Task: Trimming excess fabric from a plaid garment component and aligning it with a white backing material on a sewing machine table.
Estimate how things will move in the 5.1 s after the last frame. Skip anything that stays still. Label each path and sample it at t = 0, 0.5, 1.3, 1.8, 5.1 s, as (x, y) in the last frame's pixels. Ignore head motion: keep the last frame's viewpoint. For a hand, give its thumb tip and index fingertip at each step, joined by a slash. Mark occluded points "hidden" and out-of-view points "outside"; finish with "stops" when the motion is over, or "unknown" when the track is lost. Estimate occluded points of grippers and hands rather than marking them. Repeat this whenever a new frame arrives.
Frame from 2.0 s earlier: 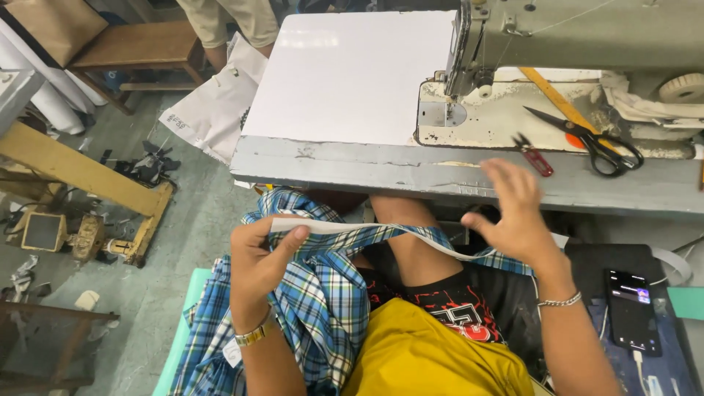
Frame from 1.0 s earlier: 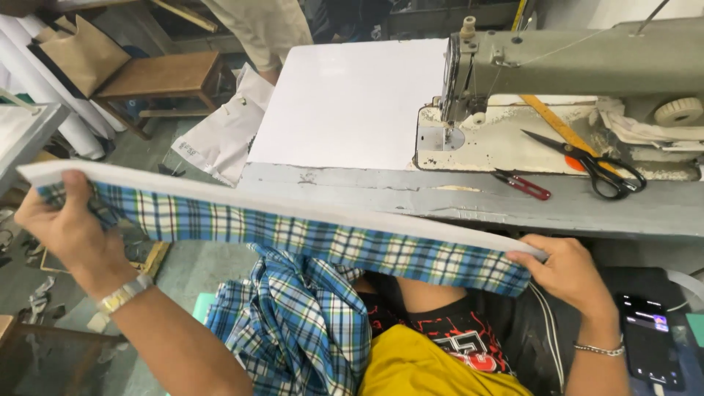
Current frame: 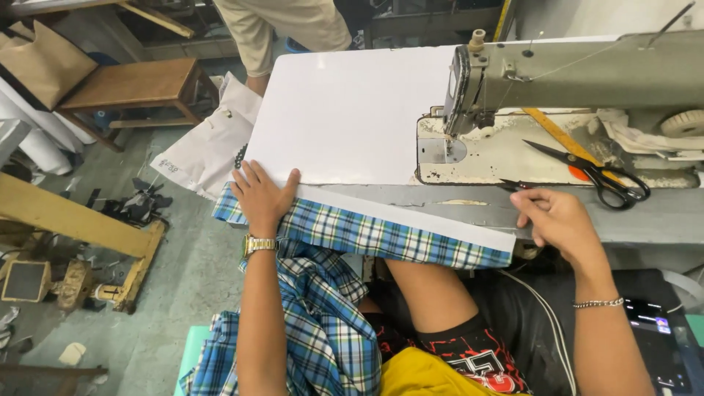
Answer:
blue plaid fabric strip with white backing: (368, 228) (363, 225) (345, 224) (346, 225) (368, 225)
large black scissors: (592, 171) (594, 169) outside outside hidden
right hand: (514, 197)/(513, 203) (591, 186)/(609, 165) outside outside unknown

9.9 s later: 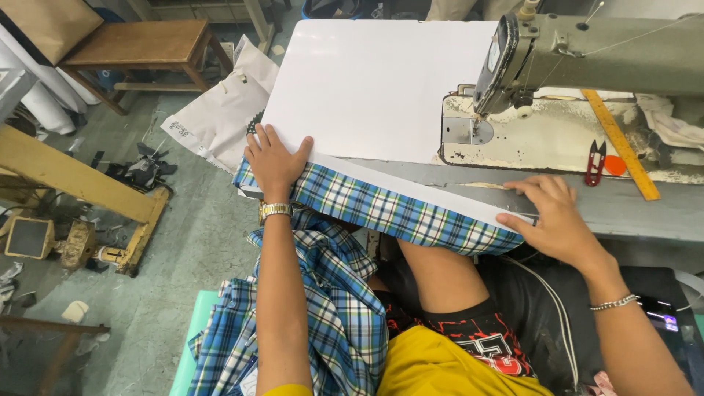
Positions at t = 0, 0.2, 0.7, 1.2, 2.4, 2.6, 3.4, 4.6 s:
blue plaid fabric strip with white backing: (382, 205) (382, 204) (384, 198) (387, 180) stops
right hand: (502, 220)/(505, 190) (502, 217)/(507, 206) (506, 185)/(511, 185) (502, 162)/(512, 166) (512, 171)/(524, 173) stops

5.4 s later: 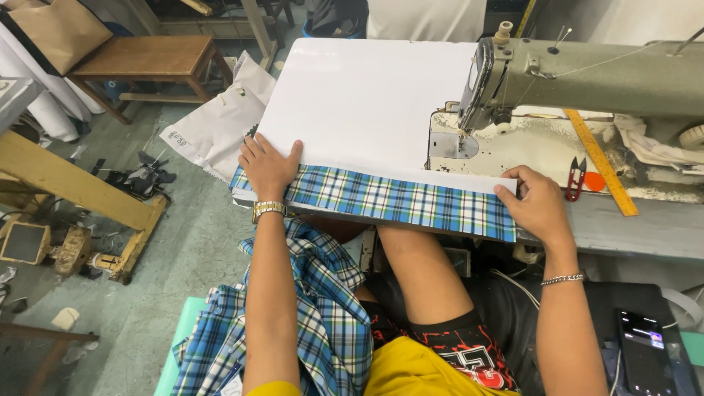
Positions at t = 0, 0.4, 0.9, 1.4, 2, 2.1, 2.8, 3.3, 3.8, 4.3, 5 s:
left hand: (301, 138)/(257, 137) (300, 138)/(258, 138) (300, 138)/(258, 137) (298, 138)/(255, 138) (298, 142)/(251, 135) (298, 142)/(252, 135) (384, 161)/(375, 150) (482, 191)/(479, 172) (481, 192)/(477, 174) stops
right hand: (500, 191)/(505, 184) (499, 191)/(504, 183) (500, 191)/(504, 183) (499, 185)/(505, 180) (498, 186)/(502, 177) (498, 186)/(499, 176) (499, 183)/(502, 180) (506, 181)/(497, 171) (497, 190)/(497, 172) (493, 193)/(494, 175) (486, 191)/(494, 178)

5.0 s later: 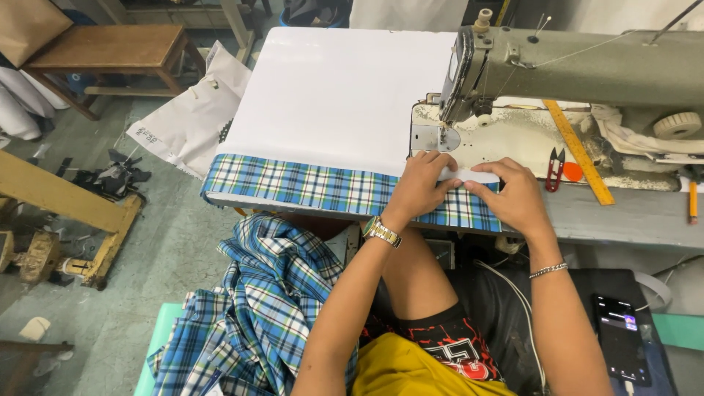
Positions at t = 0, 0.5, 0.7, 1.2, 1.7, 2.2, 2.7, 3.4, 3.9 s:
right hand: (466, 183)/(473, 170) (473, 181)/(473, 168) (477, 179)/(474, 165) (490, 173)/(475, 159) (485, 178)/(477, 162) (472, 183)/(477, 165) (469, 184)/(480, 167) (462, 190)/(473, 169) (464, 185)/(470, 170)

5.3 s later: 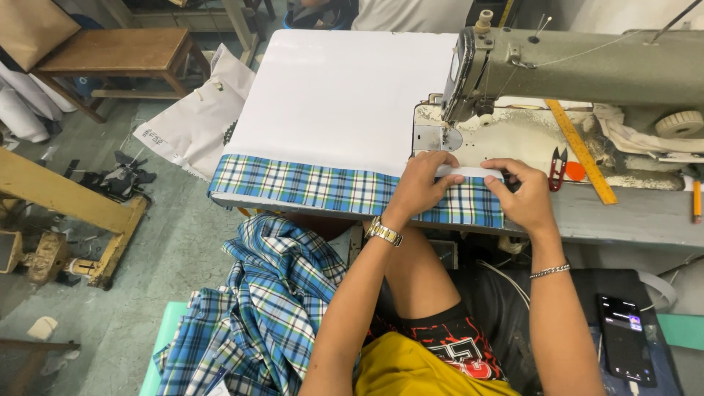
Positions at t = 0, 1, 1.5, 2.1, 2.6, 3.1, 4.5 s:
right hand: (484, 178)/(482, 166) (464, 187)/(475, 166) (467, 181)/(471, 168) (476, 180)/(477, 168) (488, 181)/(480, 167) (489, 181)/(480, 166) (469, 186)/(479, 169)

